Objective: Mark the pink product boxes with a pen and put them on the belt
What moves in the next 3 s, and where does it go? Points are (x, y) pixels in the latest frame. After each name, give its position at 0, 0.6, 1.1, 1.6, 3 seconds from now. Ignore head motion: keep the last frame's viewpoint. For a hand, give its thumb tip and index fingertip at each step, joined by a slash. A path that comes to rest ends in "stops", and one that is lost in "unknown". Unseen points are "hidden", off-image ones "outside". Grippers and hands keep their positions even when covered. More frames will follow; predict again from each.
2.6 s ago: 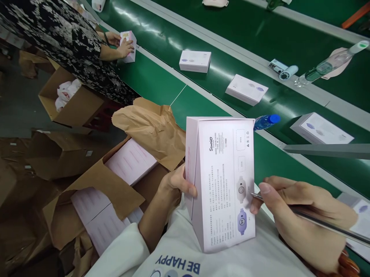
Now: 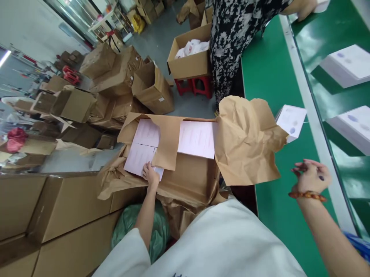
clear pen with black cap: hidden (296, 238) outside (346, 268) outside
pink product box: (155, 172) (253, 194) (282, 212) (299, 216) (311, 220)
left hand: (158, 173)/(153, 163) (242, 212)/(235, 177) (259, 228)/(257, 182) (275, 234)/(271, 187) (302, 237)/(306, 193)

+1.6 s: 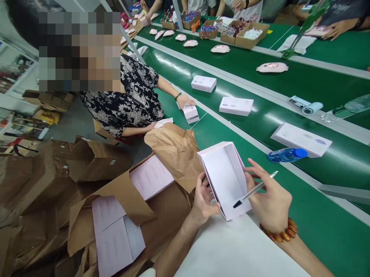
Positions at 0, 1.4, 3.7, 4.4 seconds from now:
clear pen with black cap: (254, 190) (257, 202) outside outside
pink product box: (225, 180) (228, 178) (259, 221) (261, 223)
left hand: (224, 206)/(209, 173) (223, 196)/(218, 163) (226, 216)/(241, 198) (232, 227)/(247, 192)
right hand: (249, 173)/(242, 172) (231, 198)/(237, 170) (327, 256)/(320, 251) (296, 220)/(342, 271)

